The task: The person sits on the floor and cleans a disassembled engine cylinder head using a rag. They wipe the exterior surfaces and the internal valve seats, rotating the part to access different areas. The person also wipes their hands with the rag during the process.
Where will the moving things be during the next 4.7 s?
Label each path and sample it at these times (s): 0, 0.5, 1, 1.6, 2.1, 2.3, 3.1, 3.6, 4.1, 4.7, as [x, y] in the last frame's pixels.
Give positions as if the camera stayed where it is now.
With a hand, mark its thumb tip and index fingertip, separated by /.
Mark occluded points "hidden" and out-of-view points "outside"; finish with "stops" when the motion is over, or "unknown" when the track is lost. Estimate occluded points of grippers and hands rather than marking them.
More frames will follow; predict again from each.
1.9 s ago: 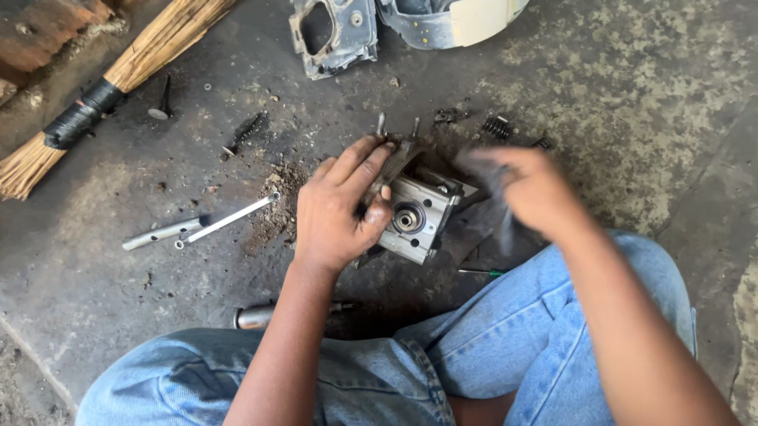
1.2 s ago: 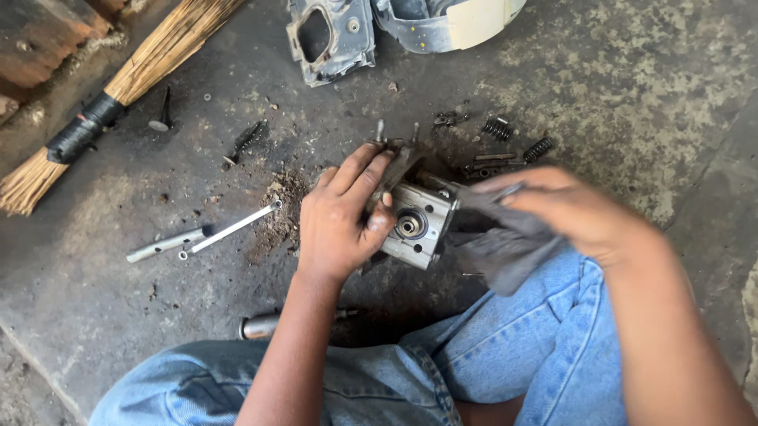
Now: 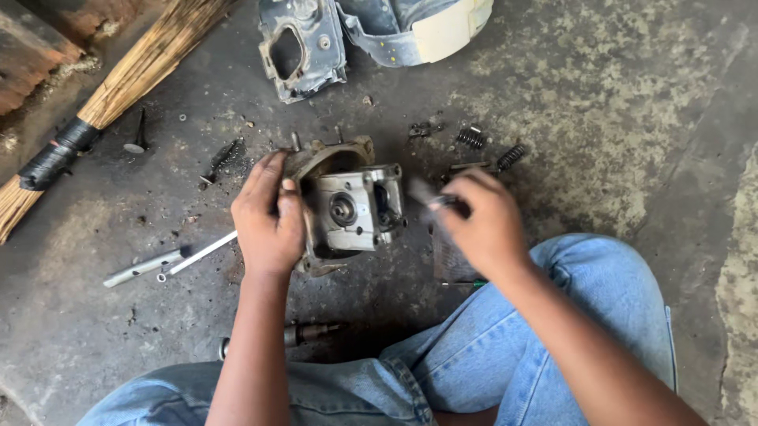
metal engine cylinder head: [343, 208] [363, 217] [361, 213] [357, 199] [369, 197] [365, 196] [364, 194] [372, 201] [379, 211] [376, 212]
grey cloth rag: [443, 219] [421, 235] [417, 224] [416, 217] [395, 224] [401, 221] [426, 211] [403, 230] [468, 218] [416, 195]
left hand: [283, 183]/[280, 154] [323, 193]/[321, 159] [317, 189]/[312, 154] [322, 177]/[302, 146] [347, 172]/[323, 142] [346, 172]/[326, 141] [339, 168]/[315, 139] [354, 176]/[339, 141] [367, 185]/[356, 148] [366, 186]/[357, 144]
right hand: [438, 207]/[447, 198] [440, 250]/[413, 240] [433, 238]/[412, 225] [426, 237]/[403, 223] [407, 264]/[378, 239] [426, 265]/[387, 234] [448, 249]/[422, 206] [418, 273]/[377, 242] [509, 180]/[513, 174] [410, 250]/[417, 247]

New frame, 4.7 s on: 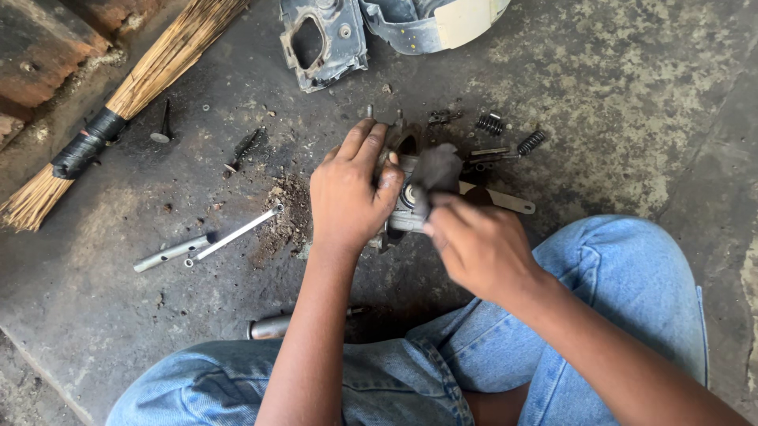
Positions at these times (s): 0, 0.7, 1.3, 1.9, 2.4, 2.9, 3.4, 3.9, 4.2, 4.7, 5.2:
metal engine cylinder head: [400, 192] [405, 180] [401, 186] [411, 187] [404, 195] [396, 184] [386, 180] [374, 177] [378, 174] [383, 198] [400, 211]
grey cloth rag: [438, 175] [433, 212] [427, 215] [428, 217] [502, 148] [489, 162] [482, 166] [483, 166] [481, 168] [465, 184] [432, 196]
left hand: [392, 165]/[381, 124] [392, 165]/[380, 124] [391, 168]/[378, 126] [394, 171]/[386, 133] [388, 171]/[383, 133] [371, 153]/[362, 124] [348, 147]/[341, 120] [324, 150]/[327, 122] [331, 149]/[330, 122] [329, 174]/[356, 154] [393, 159]/[394, 137]
right hand: [433, 229]/[439, 227] [422, 262]/[416, 250] [413, 266]/[408, 254] [405, 273]/[404, 256] [585, 118]/[569, 130] [559, 130]/[552, 149] [544, 136]/[543, 154] [540, 137]/[538, 151] [535, 140]/[535, 158] [485, 160]/[473, 170] [442, 202]/[435, 190]

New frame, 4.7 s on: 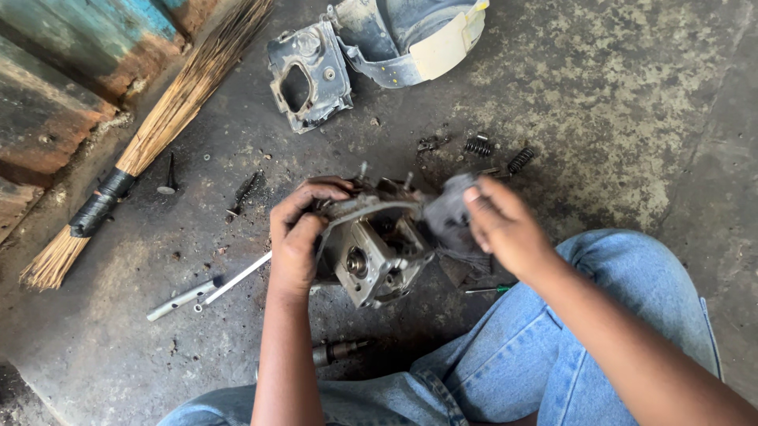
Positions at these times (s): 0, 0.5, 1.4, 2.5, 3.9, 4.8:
metal engine cylinder head: [370, 241] [386, 253] [340, 223] [342, 219] [315, 228] [314, 241]
grey cloth rag: [452, 218] [422, 232] [446, 227] [413, 224] [409, 248] [415, 238]
left hand: [316, 223]/[341, 201] [374, 204]/[375, 182] [310, 201]/[265, 208] [339, 209]/[295, 227] [327, 205]/[294, 231] [336, 210]/[300, 232]
right hand: [469, 194]/[460, 204] [430, 238]/[426, 225] [476, 188]/[476, 205] [420, 243]/[417, 239] [378, 212]/[391, 209] [391, 214]/[411, 217]

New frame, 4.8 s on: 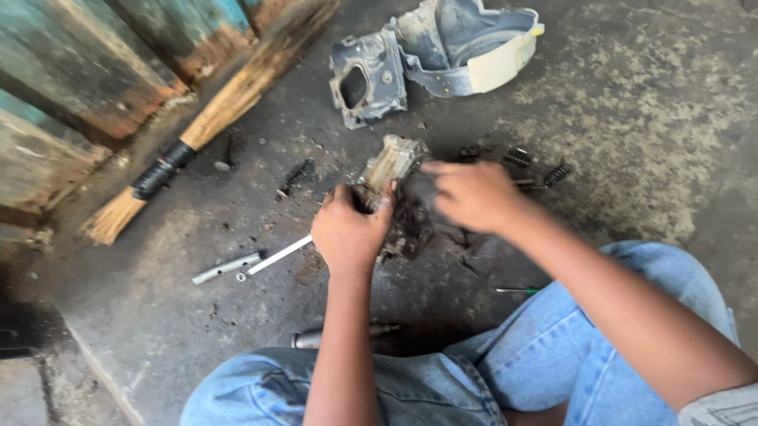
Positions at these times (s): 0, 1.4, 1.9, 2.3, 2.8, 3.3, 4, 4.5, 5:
metal engine cylinder head: [391, 199] [391, 179] stops
grey cloth rag: [456, 225] [445, 216] [499, 185] [494, 184] [488, 190] [529, 177] [498, 171] [503, 180] [512, 168]
left hand: [393, 186]/[354, 205] [405, 157]/[421, 137] [280, 151]/[338, 113] [365, 165]/[408, 103] [345, 168]/[388, 106] [334, 165]/[386, 95] [375, 163]/[393, 102] [401, 164]/[427, 95] [556, 215]/[478, 108]
right hand: [437, 200]/[454, 205] [463, 205]/[442, 208] [467, 172]/[461, 168] [506, 158]/[484, 156] [456, 202]/[459, 169] [516, 131]/[499, 140] [456, 167]/[461, 131] [477, 140]/[474, 129] [486, 159]/[477, 128]

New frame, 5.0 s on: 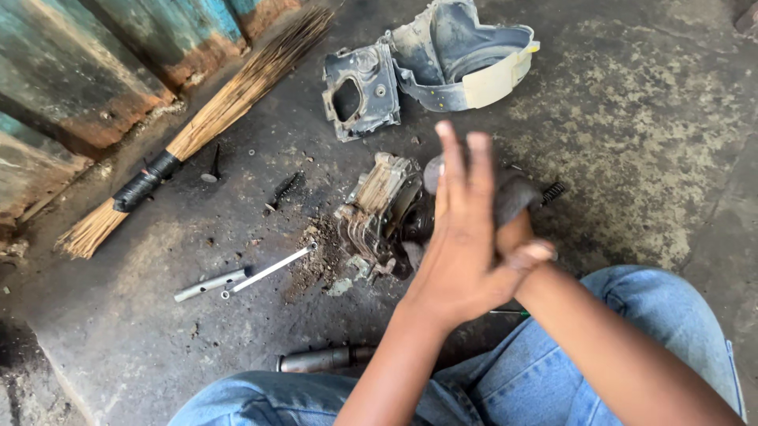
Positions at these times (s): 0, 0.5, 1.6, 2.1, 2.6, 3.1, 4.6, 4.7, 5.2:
grey cloth rag: [507, 195] [498, 199] [523, 206] [521, 189] [515, 187] [507, 206] [509, 208] [520, 204] [541, 164]
left hand: [555, 253]/[471, 141] [352, 184]/[385, 125] [372, 192]/[398, 122] [334, 184]/[398, 130] [334, 184]/[402, 130] [503, 233]/[446, 148] [439, 209]/[454, 144] [460, 218]/[471, 151] [402, 194]/[476, 144]
right hand: [480, 186]/[471, 154] [478, 170]/[459, 170] [515, 155]/[494, 152] [508, 164]/[493, 165] [509, 182]/[517, 187] [444, 206]/[456, 155] [463, 182]/[479, 163] [478, 179]/[499, 157] [503, 172]/[499, 155]

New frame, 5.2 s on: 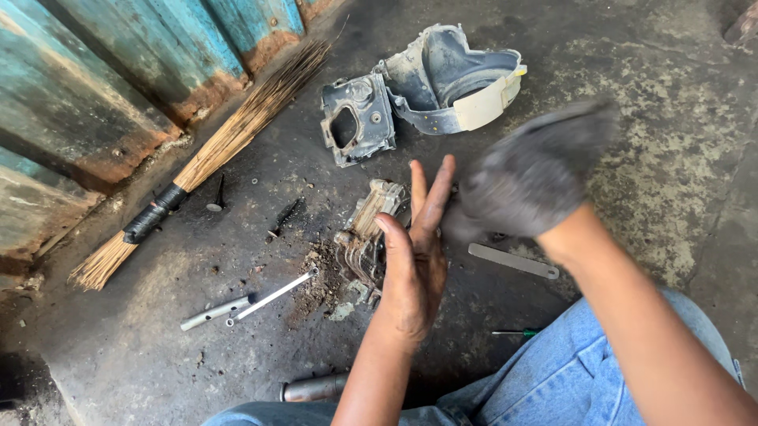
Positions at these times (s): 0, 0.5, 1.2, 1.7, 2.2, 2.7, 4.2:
grey cloth rag: [527, 178] [502, 213] [504, 205] [488, 210] [511, 229] [511, 221] [461, 259]
left hand: [375, 217]/[453, 163] [519, 265]/[474, 179] [373, 225]/[460, 170] [470, 269]/[487, 185] [341, 227]/[514, 200] [368, 220]/[497, 174] [201, 229]/[281, 150]
right hand: [490, 187]/[484, 170] [469, 222]/[467, 189] [460, 250]/[448, 213] [496, 190]/[472, 192] [533, 192]/[508, 187] [514, 241]/[495, 189] [430, 216]/[429, 201]

